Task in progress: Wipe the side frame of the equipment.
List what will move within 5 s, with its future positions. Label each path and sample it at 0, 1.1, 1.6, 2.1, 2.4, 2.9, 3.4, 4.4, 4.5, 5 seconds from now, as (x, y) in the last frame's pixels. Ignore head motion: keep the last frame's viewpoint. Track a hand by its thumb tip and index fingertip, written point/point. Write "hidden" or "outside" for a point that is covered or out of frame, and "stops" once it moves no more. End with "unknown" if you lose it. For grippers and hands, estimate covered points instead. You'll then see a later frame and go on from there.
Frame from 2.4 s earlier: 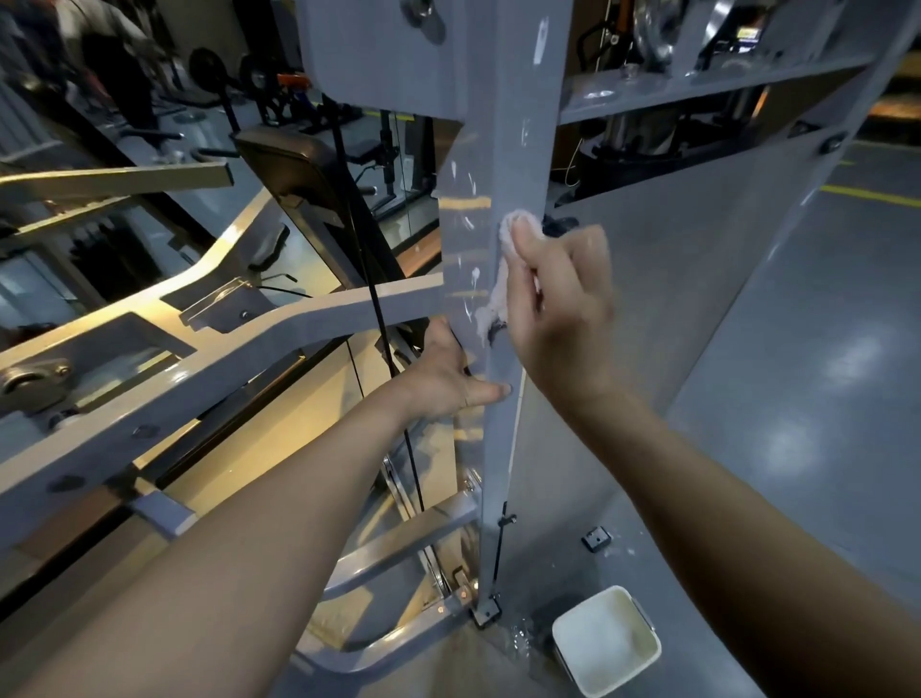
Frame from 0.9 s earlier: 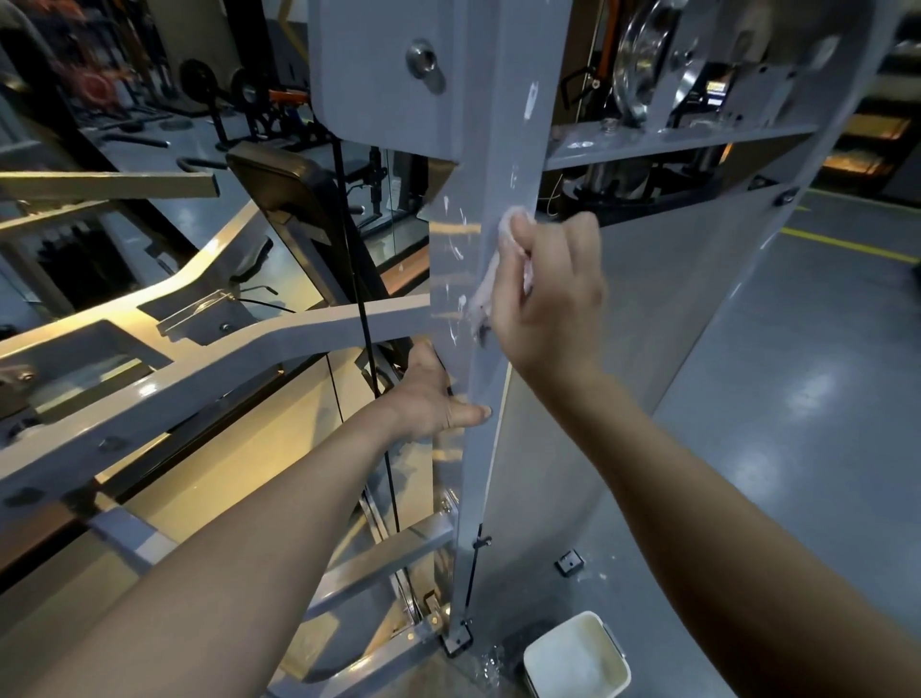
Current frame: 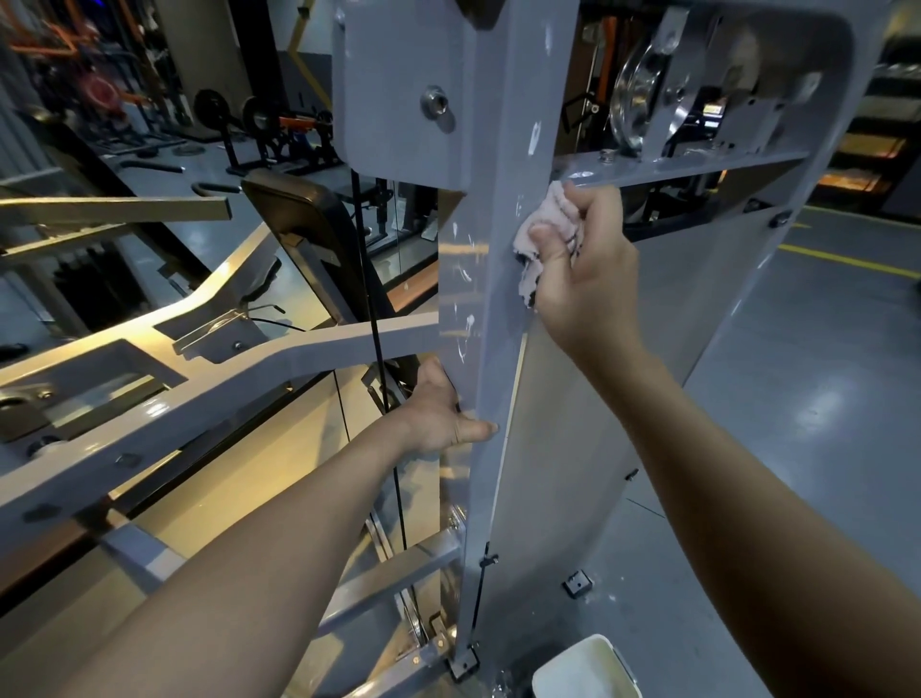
small white cleaning cloth: (547, 235) (525, 262) (526, 242) (517, 247) (490, 371) (451, 412) (458, 439) (446, 351) (445, 361) (442, 343)
left hand: (498, 430)/(462, 368) (496, 431)/(459, 369) (506, 404)/(460, 341) (505, 403)/(455, 343) (456, 392)/(453, 369) (439, 403)/(449, 400) (426, 417)/(422, 413) (452, 381)/(443, 374) (459, 384)/(453, 374) (457, 369)/(458, 348)
right hand: (548, 232)/(564, 209) (552, 216)/(558, 238) (535, 216)/(553, 210) (532, 226)/(546, 238) (498, 347)/(522, 352) (461, 395)/(466, 420) (471, 400)/(479, 406) (503, 358)/(505, 351) (500, 355)/(510, 348) (511, 351)/(511, 345)

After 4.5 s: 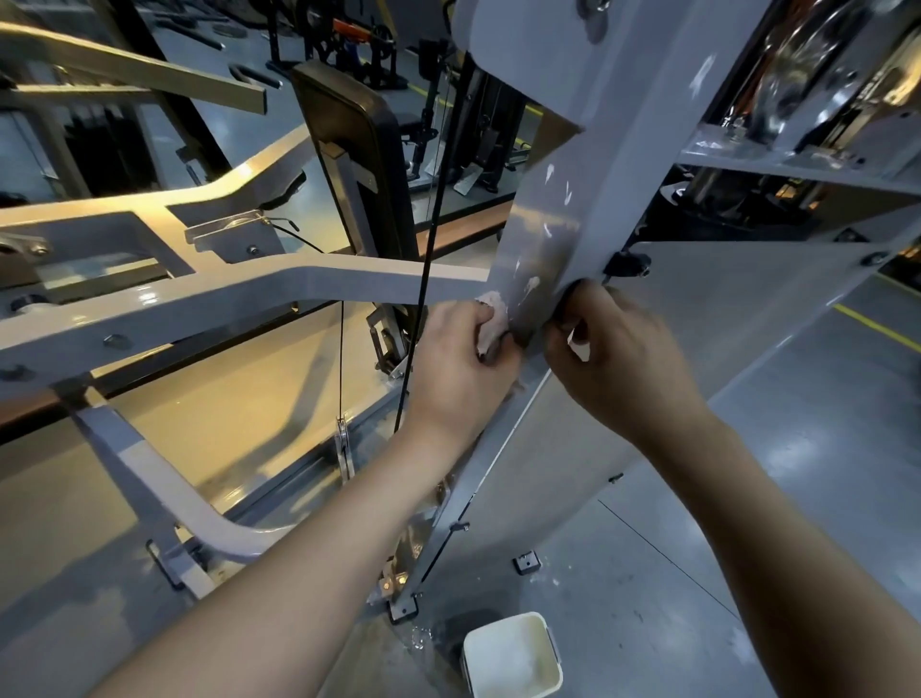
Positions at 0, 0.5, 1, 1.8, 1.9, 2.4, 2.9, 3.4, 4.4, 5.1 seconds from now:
small white cleaning cloth: (492, 321) (495, 301) (498, 333) (505, 317) (508, 311) (525, 283) (520, 276) (518, 297) (521, 287) (550, 213)
left hand: (500, 349)/(498, 338) (504, 333)/(510, 310) (504, 336)/(489, 295) (495, 326)/(493, 287) (499, 326)/(497, 282) (512, 315)/(513, 269) (507, 300)/(509, 252) (512, 328)/(512, 268) (494, 324)/(500, 276) (515, 256)/(523, 202)
right hand: (559, 330)/(572, 325) (567, 328)/(571, 321) (620, 271)/(660, 249) (623, 254)/(641, 243) (624, 257)/(641, 247) (615, 255)/(635, 246) stops

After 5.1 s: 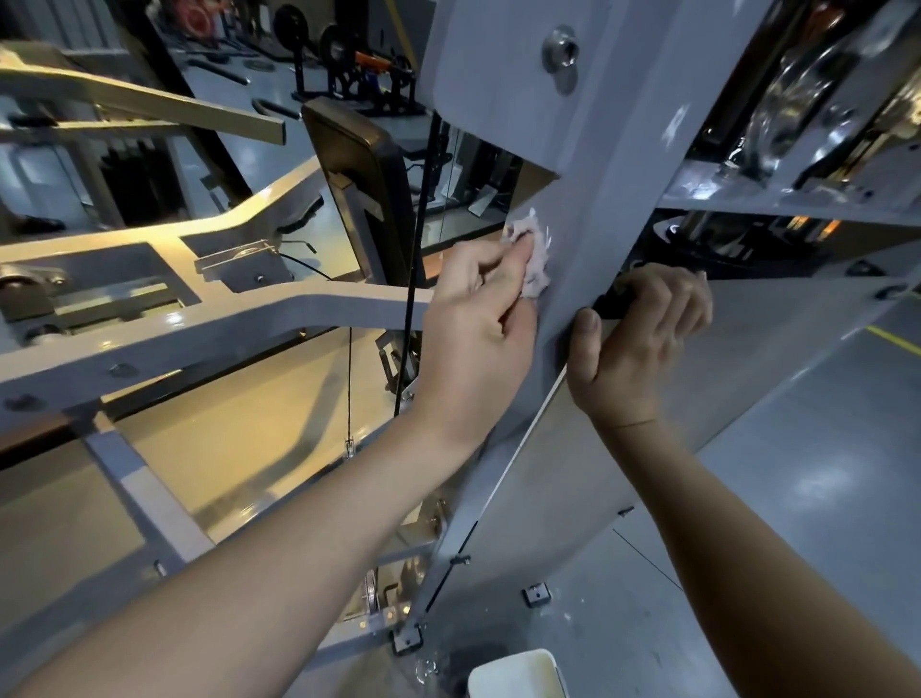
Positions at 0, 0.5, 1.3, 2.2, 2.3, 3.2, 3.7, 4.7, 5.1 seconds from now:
small white cleaning cloth: (532, 255) (516, 306) (550, 230) (482, 374) (471, 382) (500, 321) (529, 260) (532, 203) (571, 207)
left hand: (498, 297)/(505, 244) (495, 334)/(499, 288) (513, 275)/(536, 225) (460, 380)/(489, 352) (450, 380)/(477, 364) (499, 328)/(489, 276) (520, 277)/(526, 231) (519, 206)/(539, 189) (548, 226)/(568, 193)

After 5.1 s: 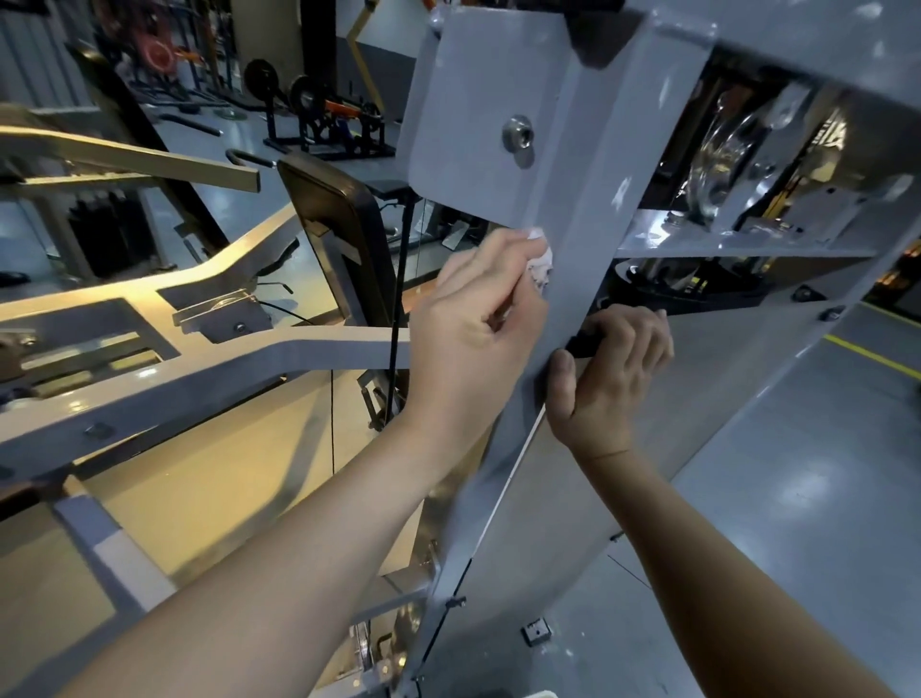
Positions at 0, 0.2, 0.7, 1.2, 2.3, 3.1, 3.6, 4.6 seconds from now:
small white cleaning cloth: (538, 262) (530, 274) (541, 272) (514, 331) (496, 285) (475, 344) (505, 322) (513, 427)
left hand: (518, 280)/(534, 250) (518, 303)/(534, 277) (528, 297)/(540, 268) (507, 343)/(510, 305) (484, 299)/(500, 270) (483, 375)/(481, 334) (508, 354)/(511, 317) (500, 472)/(519, 433)

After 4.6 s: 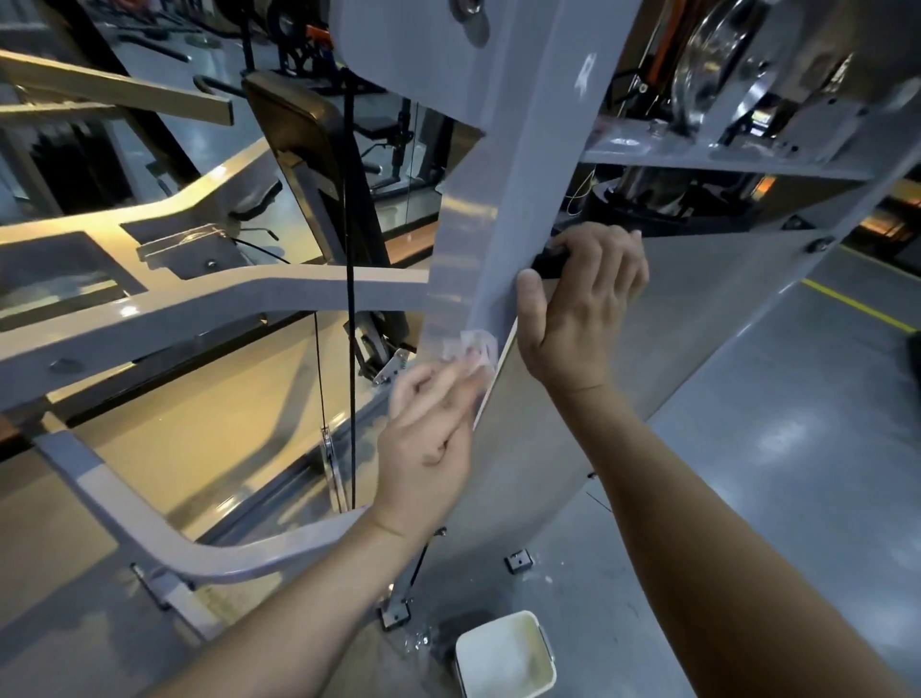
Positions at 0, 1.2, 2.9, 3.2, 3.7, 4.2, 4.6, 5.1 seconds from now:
small white cleaning cloth: (476, 351) (424, 393) (472, 396) (484, 358) (509, 388) (557, 352) (553, 387) (522, 431)
left hand: (462, 396)/(481, 357) (418, 395)/(428, 392) (421, 333)/(432, 298) (435, 355)/(444, 306) (447, 352)/(454, 307) (457, 345)/(459, 307) (455, 360)/(460, 337) (460, 379)/(459, 362)
right hand: (542, 263)/(561, 251) (540, 260)/(558, 252) (449, 411)/(455, 404) (488, 370)/(487, 359) (510, 404)/(515, 392) (561, 377)/(558, 375) (555, 407)/(548, 400) (521, 440)/(520, 435)

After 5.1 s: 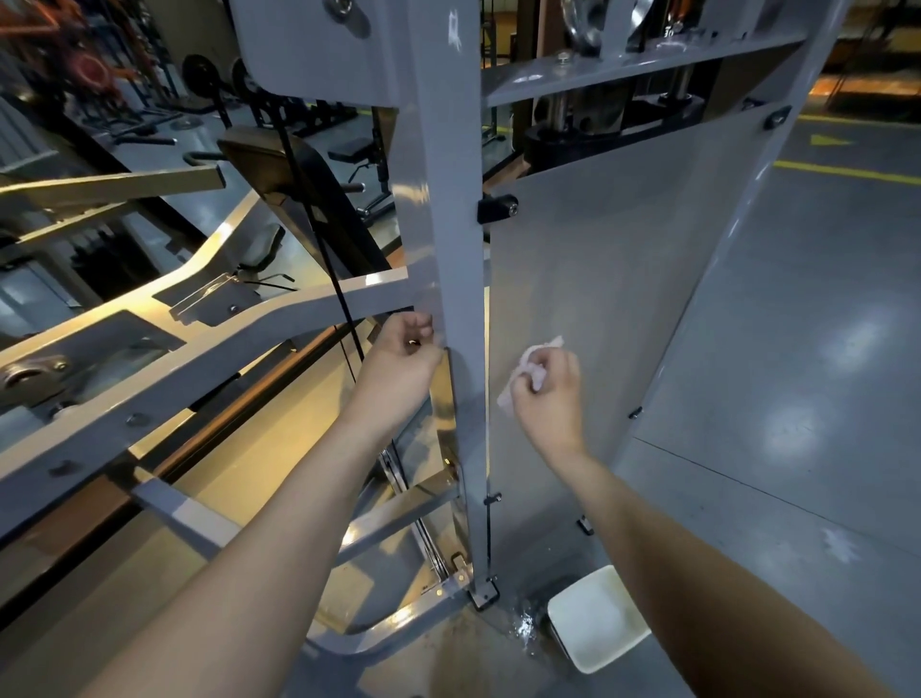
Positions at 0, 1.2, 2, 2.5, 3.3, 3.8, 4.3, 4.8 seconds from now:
small white cleaning cloth: (528, 373) (457, 318) (470, 290) (497, 294) (519, 320) (500, 206) (471, 111) (481, 48)
left hand: (448, 332)/(442, 317) (435, 184)/(398, 259) (440, 273)/(446, 251) (431, 256)/(467, 244) (505, 286)/(501, 307) (458, 159)/(419, 192) outside outside
right hand: (530, 381)/(527, 376) (469, 278)/(476, 245) (505, 227)/(513, 260) (527, 282)/(530, 269) (523, 231)/(537, 213) (503, 187)/(502, 178) (475, 130)/(478, 94) (501, 60)/(496, 14)

